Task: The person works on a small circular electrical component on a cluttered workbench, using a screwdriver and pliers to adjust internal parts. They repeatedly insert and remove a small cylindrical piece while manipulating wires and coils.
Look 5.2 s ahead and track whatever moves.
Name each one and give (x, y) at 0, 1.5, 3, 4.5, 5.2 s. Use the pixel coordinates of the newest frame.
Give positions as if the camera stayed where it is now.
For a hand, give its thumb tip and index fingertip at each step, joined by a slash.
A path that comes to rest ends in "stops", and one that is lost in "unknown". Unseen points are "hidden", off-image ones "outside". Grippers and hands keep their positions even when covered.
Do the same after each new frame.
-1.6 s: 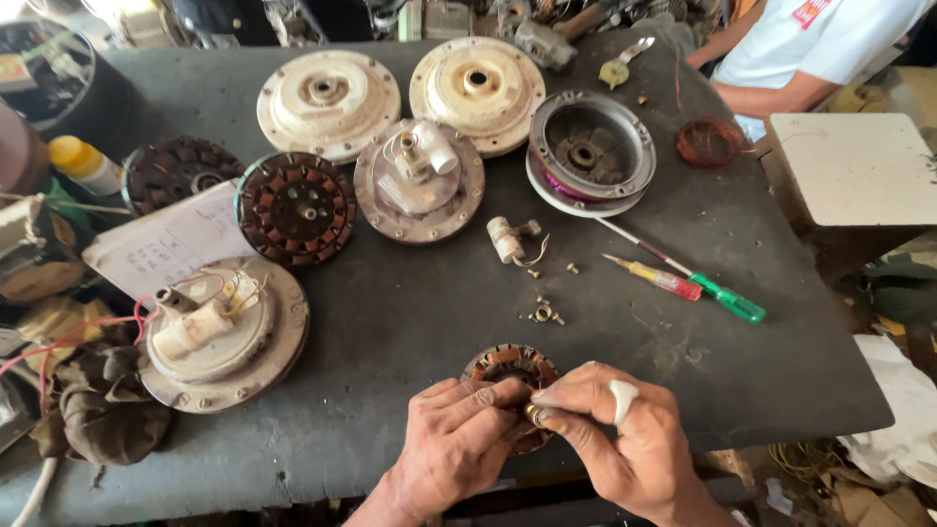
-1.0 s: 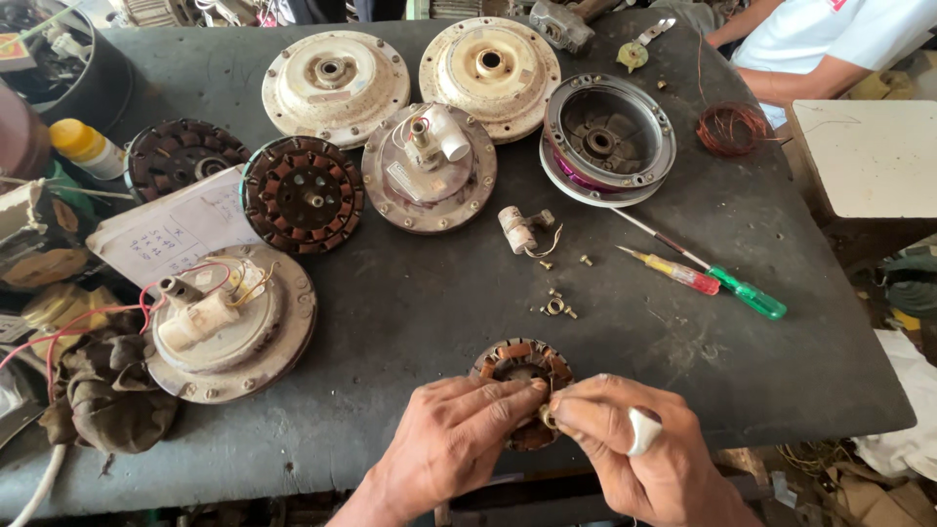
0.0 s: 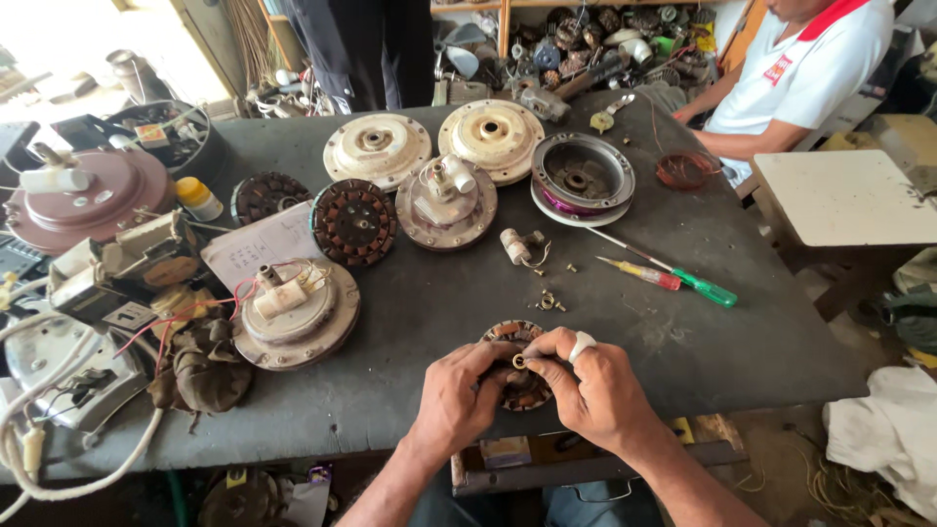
yellow and red tester screwdriver: (643, 272) (662, 396) (638, 371) (686, 324) (646, 361)
left hand: (502, 374)/(515, 346) (515, 405)/(533, 371) (542, 397)/(551, 358) (557, 388)/(562, 349) (568, 402)/(567, 348)
right hand: (535, 359)/(535, 351) (680, 416)/(689, 383) (666, 386)/(681, 373) (696, 327)/(710, 305) (636, 370)/(662, 341)

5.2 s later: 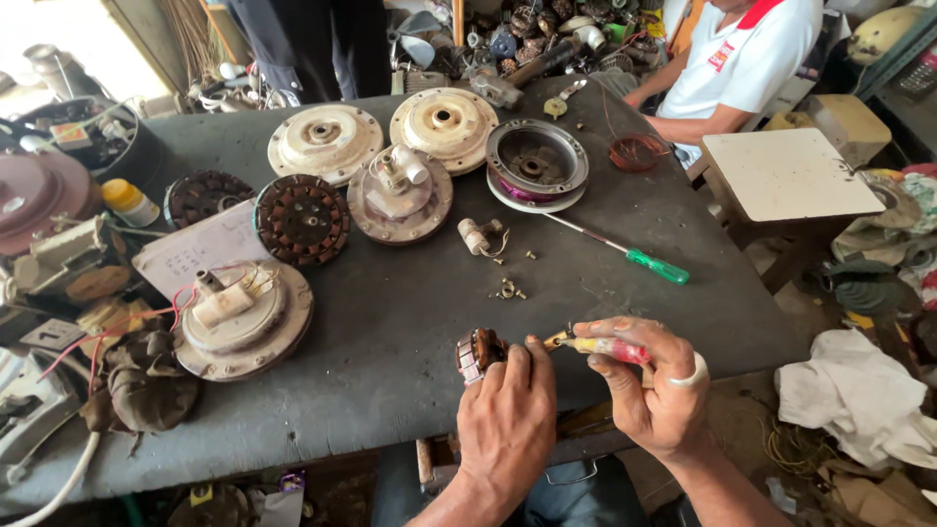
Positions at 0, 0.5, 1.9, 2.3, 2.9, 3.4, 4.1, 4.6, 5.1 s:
round copper-wound fan stator with shaft: (485, 356) (482, 355) (472, 357) (487, 370) (460, 356) (458, 359) (455, 343) (457, 312) (466, 309)
yellow and red tester screwdriver: (603, 347) (553, 352) (569, 343) (600, 295) (579, 242) stops
left hand: (533, 393)/(529, 338) (533, 392)/(528, 334) (519, 384)/(514, 334) (476, 357)/(469, 327) (455, 337)/(438, 316) (442, 329)/(436, 322) (445, 315)/(440, 306) (448, 296)/(439, 297) (452, 302)/(442, 298)
right hand: (596, 357)/(619, 326) (574, 364)/(602, 338) (572, 413)/(558, 402) (602, 296)/(614, 296) (481, 345)/(473, 311) (473, 342)/(457, 318) (467, 331)/(453, 291) (473, 308)/(464, 290) (470, 303)/(480, 289)

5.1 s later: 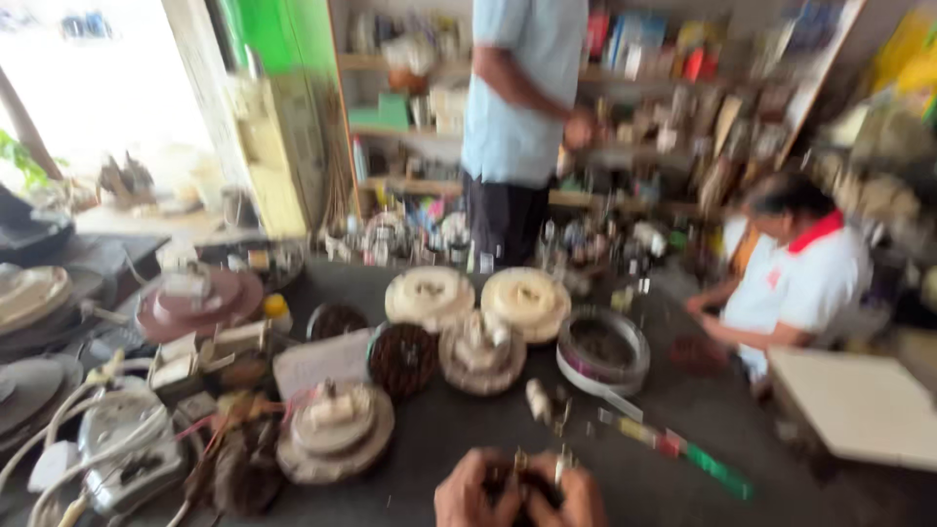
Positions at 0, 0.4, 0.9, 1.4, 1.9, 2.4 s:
round copper-wound fan stator with shaft: (517, 493) (479, 515) outside outside outside outside
left hand: (504, 483)/(495, 477) (481, 501)/(474, 488) (495, 526)/(500, 514) outside/(466, 517) outside/(500, 508) outside/(516, 515)
right hand: (521, 487)/(532, 476) (496, 499)/(501, 488) outside/(502, 502) outside/(509, 498) outside/(525, 500) outside/(541, 510)

